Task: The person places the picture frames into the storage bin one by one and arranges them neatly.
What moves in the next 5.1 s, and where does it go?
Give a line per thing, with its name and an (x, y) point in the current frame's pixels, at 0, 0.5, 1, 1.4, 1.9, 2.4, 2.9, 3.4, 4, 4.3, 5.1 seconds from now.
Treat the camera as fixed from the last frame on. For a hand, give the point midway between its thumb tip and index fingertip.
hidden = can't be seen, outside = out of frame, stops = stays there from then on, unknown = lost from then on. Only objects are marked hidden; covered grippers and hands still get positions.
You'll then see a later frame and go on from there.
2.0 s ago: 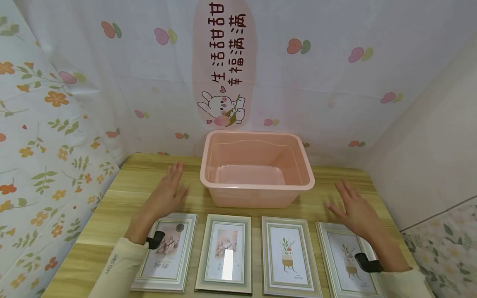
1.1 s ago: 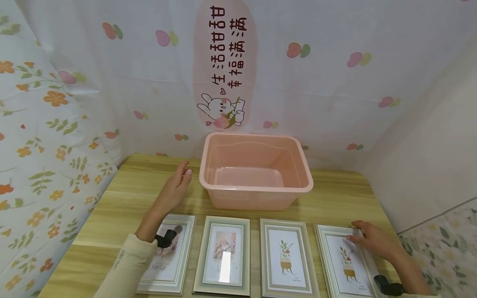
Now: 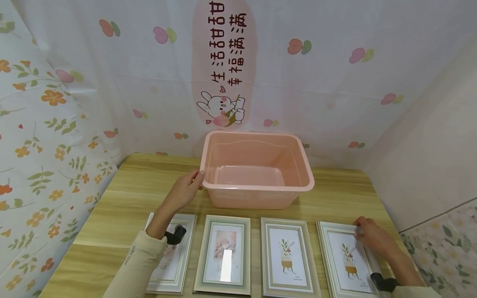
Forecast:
white picture frame with potted plant print: (350, 260) (350, 256) (353, 246) (347, 216) (339, 206) (336, 205) (335, 195) (341, 171) (345, 150) (347, 143) (325, 129)
left hand: (207, 174) (207, 168) (211, 164) stops
right hand: (360, 230) (358, 221) (364, 207) (376, 193) (372, 198) (360, 194) (363, 181) (373, 159) (384, 139) (388, 131) (367, 123)

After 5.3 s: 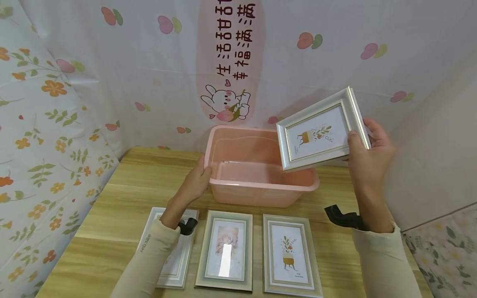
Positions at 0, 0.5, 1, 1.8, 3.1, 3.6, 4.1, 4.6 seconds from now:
white picture frame with potted plant print: (320, 132) (310, 142) (307, 150) (304, 157) (296, 161) stops
right hand: (359, 125) (344, 132) (337, 138) (326, 145) (312, 152) (311, 154) (310, 156) (309, 158)

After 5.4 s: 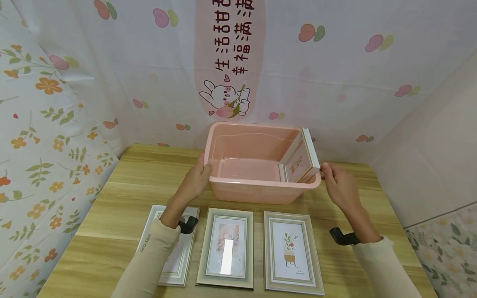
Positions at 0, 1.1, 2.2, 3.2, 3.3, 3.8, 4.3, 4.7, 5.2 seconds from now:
cream picture frame with potted plant print: (291, 251) (291, 251) (291, 251) (294, 249) (295, 248) (292, 242) (291, 232) (289, 221) (289, 201)
right hand: (326, 166) (302, 210) (298, 221) (303, 220) (303, 220) (306, 216) (300, 205) (306, 193) (320, 171)

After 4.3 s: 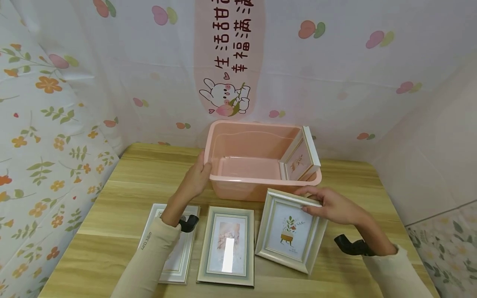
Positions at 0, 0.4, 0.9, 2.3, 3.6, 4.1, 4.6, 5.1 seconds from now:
cream picture frame with potted plant print: (291, 230) (290, 219) (289, 199) (299, 137) (296, 150) (291, 153) stops
right hand: (301, 204) (306, 191) (320, 169) (337, 133) (322, 134) (313, 140) (307, 141) (305, 145)

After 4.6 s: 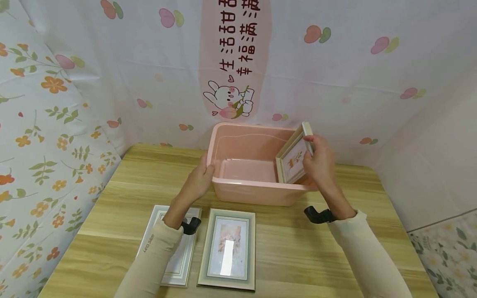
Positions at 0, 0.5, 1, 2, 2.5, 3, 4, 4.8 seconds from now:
right hand: (311, 145) (308, 148) (308, 147) (307, 148) (306, 153) (303, 161) (264, 205) (246, 217)

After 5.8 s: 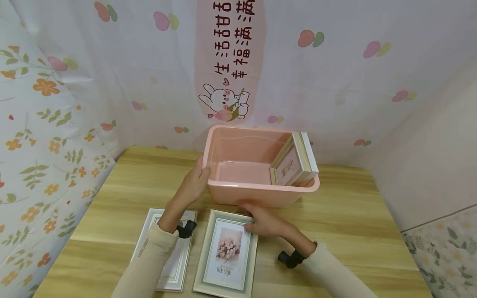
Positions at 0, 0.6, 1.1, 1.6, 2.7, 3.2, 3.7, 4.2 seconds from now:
green-trimmed picture frame with pink bouquet print: (228, 252) (240, 251) (247, 236) (252, 220) (277, 155) (278, 135) (278, 136) (277, 140)
right hand: (242, 219) (251, 228) (261, 214) (276, 193) (317, 140) (318, 128) (314, 130) (309, 133)

